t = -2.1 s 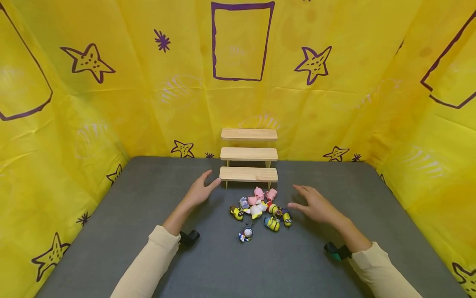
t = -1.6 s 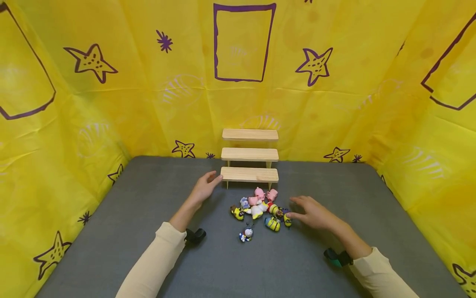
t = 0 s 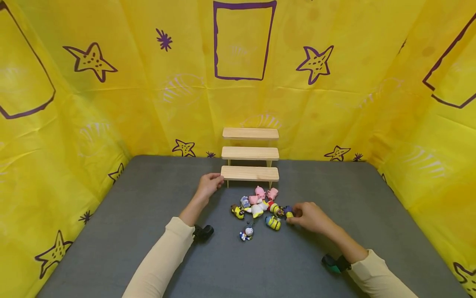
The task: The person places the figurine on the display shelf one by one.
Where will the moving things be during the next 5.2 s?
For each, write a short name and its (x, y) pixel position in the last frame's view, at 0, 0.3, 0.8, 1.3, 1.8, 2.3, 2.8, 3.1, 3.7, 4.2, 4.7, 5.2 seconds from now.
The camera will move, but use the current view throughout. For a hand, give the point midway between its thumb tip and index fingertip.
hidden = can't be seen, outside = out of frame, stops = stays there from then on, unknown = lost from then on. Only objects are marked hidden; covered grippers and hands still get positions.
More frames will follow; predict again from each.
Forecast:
yellow and dark blue minion figurine: (289, 213) (290, 212) (291, 204) (291, 202) (286, 189) (277, 175) (266, 166) (260, 162) (245, 161) (234, 166) (230, 170) (230, 169)
right hand: (289, 221) (291, 217) (294, 205) (291, 201) (285, 187) (276, 173) (265, 163) (257, 159) (241, 159) (231, 164) (226, 168) (227, 167)

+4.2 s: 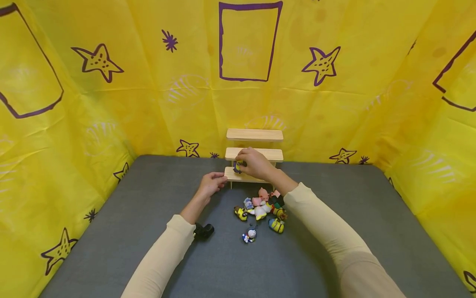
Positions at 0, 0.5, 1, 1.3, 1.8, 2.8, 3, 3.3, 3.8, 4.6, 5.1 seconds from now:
yellow minion figurine in light blue overalls: (277, 225) (277, 225) (277, 225) (277, 225) (277, 225) (277, 225) (277, 225) (275, 224) (275, 226) (278, 224) (279, 209)
right hand: (234, 165) (230, 169) (231, 168) (238, 169) (261, 185) (283, 227) (281, 231) (277, 231) (278, 233) (280, 229) (281, 211)

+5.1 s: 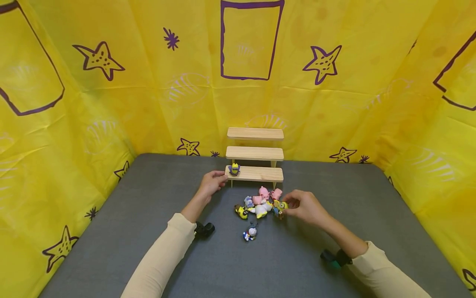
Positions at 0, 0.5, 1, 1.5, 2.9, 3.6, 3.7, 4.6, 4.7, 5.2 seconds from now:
yellow minion figurine in light blue overalls: (280, 208) (277, 190) (268, 173) (262, 167) (250, 169) stops
right hand: (281, 209) (277, 191) (266, 173) (260, 167) (248, 167) stops

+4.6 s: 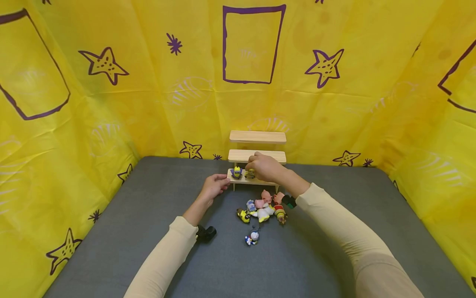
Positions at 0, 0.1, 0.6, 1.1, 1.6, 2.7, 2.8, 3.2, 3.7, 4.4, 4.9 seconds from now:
yellow and red minion figurine: (280, 214) (280, 214) (280, 214) (280, 214) (280, 214) (279, 211) (279, 211) (279, 212) (280, 212) (284, 208) (286, 194)
right hand: (248, 171) (248, 171) (251, 169) (269, 187) (278, 209) (278, 220) (278, 219) (277, 218) (278, 215) (284, 209) (285, 192)

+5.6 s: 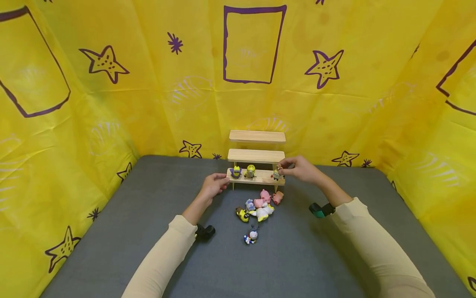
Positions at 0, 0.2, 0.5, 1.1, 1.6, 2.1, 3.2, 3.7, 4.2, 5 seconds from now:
yellow and red minion figurine: (277, 174) (274, 172) (270, 172) stops
right hand: (276, 172) (274, 170) (270, 169) (265, 170) (265, 170) (268, 167) (270, 185) (260, 212) stops

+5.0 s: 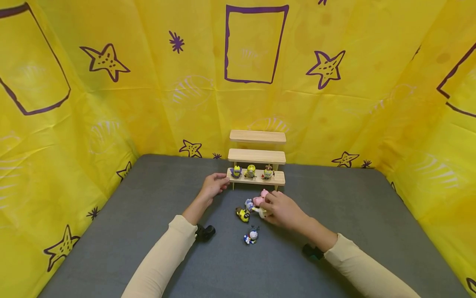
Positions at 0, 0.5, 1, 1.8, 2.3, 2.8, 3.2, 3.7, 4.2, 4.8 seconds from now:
white and yellow long-eared figurine: (262, 212) (279, 192) (289, 174) (284, 170) stops
right hand: (260, 214) (275, 194) (286, 177) (284, 171) (284, 170) (285, 169) (283, 169) (291, 165) (291, 173) (276, 194)

